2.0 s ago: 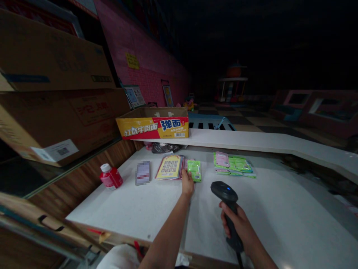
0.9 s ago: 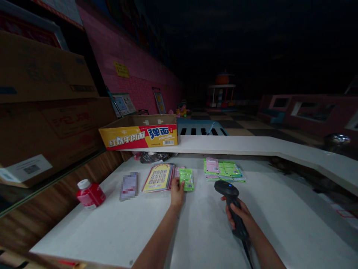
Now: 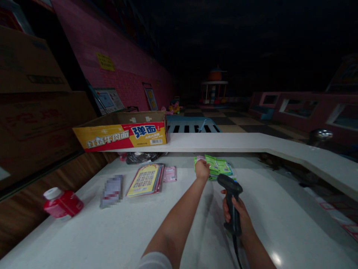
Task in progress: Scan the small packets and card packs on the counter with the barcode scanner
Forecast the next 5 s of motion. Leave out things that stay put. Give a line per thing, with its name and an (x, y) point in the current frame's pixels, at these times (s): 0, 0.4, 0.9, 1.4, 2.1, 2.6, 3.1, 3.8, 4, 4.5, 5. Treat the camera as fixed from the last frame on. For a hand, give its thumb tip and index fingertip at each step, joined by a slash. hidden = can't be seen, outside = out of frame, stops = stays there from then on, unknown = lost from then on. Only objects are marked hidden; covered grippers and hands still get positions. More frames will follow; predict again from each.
black barcode scanner: (232, 196) (232, 197) (231, 198) (231, 199) (206, 212) (210, 209) (237, 195) (238, 194) (238, 193) (237, 194) (230, 198)
small pink packet: (170, 173) (170, 173) (173, 175) (181, 182) (173, 183) (174, 182) (176, 181) (205, 161) (205, 162) (206, 163) (203, 165)
left hand: (209, 165)/(209, 165) (196, 169)/(197, 166) (177, 179)/(176, 176) (180, 185)/(177, 181) (173, 184)/(172, 183) (172, 185)/(172, 183) (173, 180)/(171, 183) (205, 162)/(203, 160) (203, 164)/(201, 162) (210, 174)/(209, 166) (185, 175)/(186, 169)
right hand: (231, 197)/(224, 193) (231, 198)/(224, 193) (230, 198)/(223, 194) (230, 198)/(223, 195) (198, 215)/(201, 215) (201, 211)/(204, 211) (237, 195)/(230, 192) (238, 192)/(231, 190) (237, 191)/(231, 191) (237, 191)/(230, 190) (229, 197)/(222, 196)

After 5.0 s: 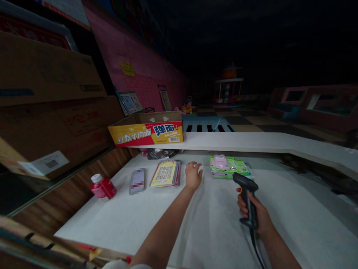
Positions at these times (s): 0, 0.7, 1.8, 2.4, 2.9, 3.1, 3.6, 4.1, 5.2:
black barcode scanner: (247, 194) (246, 200) (230, 199) (219, 215) (220, 216) (229, 206) (249, 196) (255, 197) (256, 198)
yellow card pack: (164, 173) (165, 174) (185, 170) (188, 174) (188, 175) (190, 177) (193, 181) (207, 191) (216, 192)
left hand: (202, 170)/(202, 165) (171, 181)/(160, 178) (180, 178)/(179, 178) (183, 182)/(182, 182) (183, 182)/(182, 183) (184, 183)/(182, 182) (186, 184)/(184, 184) (201, 183)/(200, 181) (197, 187)/(200, 181)
right hand: (247, 192)/(239, 191) (245, 196)/(238, 196) (223, 197)/(223, 195) (210, 217)/(213, 220) (211, 217)/(214, 220) (222, 202)/(221, 204) (249, 193)/(241, 192) (257, 193)/(249, 192) (257, 196)/(250, 193)

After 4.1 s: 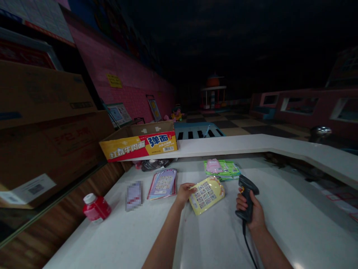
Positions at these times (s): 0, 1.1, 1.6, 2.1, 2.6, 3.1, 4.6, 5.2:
black barcode scanner: (247, 194) (248, 195) (248, 196) (246, 197) (227, 202) (225, 215) (241, 193) (239, 194)
yellow card pack: (206, 195) (213, 195) (213, 195) (213, 195) (213, 195) (213, 195) hidden hidden
purple card pack: (163, 183) (163, 183) (164, 184) (170, 178) (187, 181) (185, 184) (217, 192) (217, 191)
left hand: (199, 189)/(197, 187) (196, 193)/(198, 187) (166, 190)/(155, 188) (170, 181)/(167, 182) (186, 191)/(183, 189) (185, 192)/(182, 186) (206, 185)/(206, 178) (215, 205)/(209, 192)
right hand: (249, 191)/(242, 191) (249, 193)/(243, 192) (249, 195)/(243, 193) (246, 193)/(242, 194) (222, 201)/(221, 202) (218, 217)/(222, 222) (243, 189)/(234, 192) (241, 190)/(232, 194)

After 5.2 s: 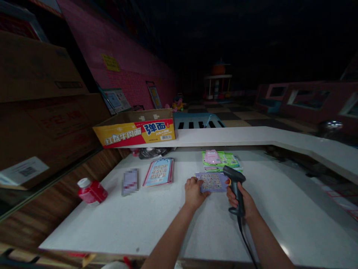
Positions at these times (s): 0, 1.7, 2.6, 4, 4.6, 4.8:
black barcode scanner: (235, 186) (221, 193) (221, 206) (244, 186) stops
purple card pack: (212, 182) (203, 192) (203, 192) hidden hidden hidden
light blue card pack: (159, 172) (176, 174) (175, 174) (215, 184) (215, 182) (213, 185)
left hand: (210, 195)/(205, 182) (172, 182)/(171, 183) (172, 183)/(171, 183) (209, 191)/(207, 181) (211, 195)/(206, 182) (195, 185)/(193, 178)
right hand: (237, 183)/(228, 185) (216, 193)/(215, 193) (215, 206)/(214, 208) (248, 182)/(239, 182) (246, 182)/(237, 183) (246, 184)/(237, 184)

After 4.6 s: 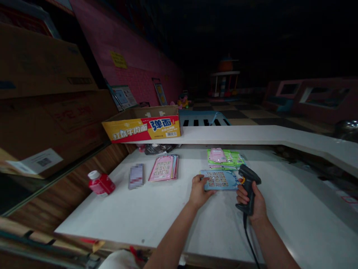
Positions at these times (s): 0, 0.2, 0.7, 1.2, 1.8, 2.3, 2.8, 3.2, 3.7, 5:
black barcode scanner: (248, 185) (249, 186) (249, 188) (249, 189) (249, 188) (246, 189) (220, 195) (221, 200) (237, 187) (253, 183)
pink card pack: (163, 168) (163, 168) (164, 169) (164, 170) (164, 171) (181, 163) (182, 164) (181, 164) (181, 164) (219, 182)
left hand: (214, 192)/(210, 179) (199, 182)/(197, 175) (163, 179)/(151, 177) unknown
right hand: (252, 182)/(242, 182) (252, 183)/(242, 183) (252, 186)/(242, 185) (251, 186)/(243, 186) (252, 186)/(243, 186) (247, 186)/(238, 186) (214, 196)/(214, 197) (214, 201)/(217, 204) (237, 184)/(229, 187) (258, 181)/(250, 180)

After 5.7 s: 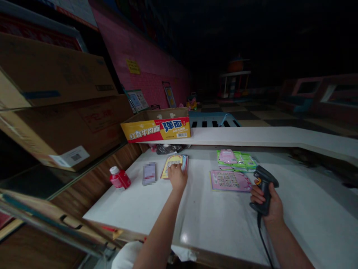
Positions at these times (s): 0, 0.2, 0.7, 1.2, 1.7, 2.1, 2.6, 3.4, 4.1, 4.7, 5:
black barcode scanner: (264, 187) (265, 187) (264, 188) (260, 189) (229, 196) (228, 202) (245, 186) (259, 184) stops
yellow card pack: (172, 165) (173, 166) (173, 168) (189, 165) (188, 166) (188, 165) (188, 164) (227, 180) (230, 180) (227, 181) (227, 181)
left hand: (186, 170)/(182, 166) (175, 172)/(166, 171) (172, 174)/(166, 173) (187, 177)/(187, 174) (187, 178)/(186, 176) (186, 178)/(187, 177) (186, 177)/(186, 175) (217, 172)/(216, 169) (225, 190)/(220, 177) (178, 172)/(168, 169) (175, 172)/(167, 168)
right hand: (268, 184)/(259, 183) (268, 186)/(259, 183) (268, 186)/(259, 185) (260, 186)/(254, 188) (224, 197)/(224, 196) (220, 203)/(223, 207) (242, 183)/(236, 185) (264, 180)/(252, 182) (261, 180)/(252, 184) stops

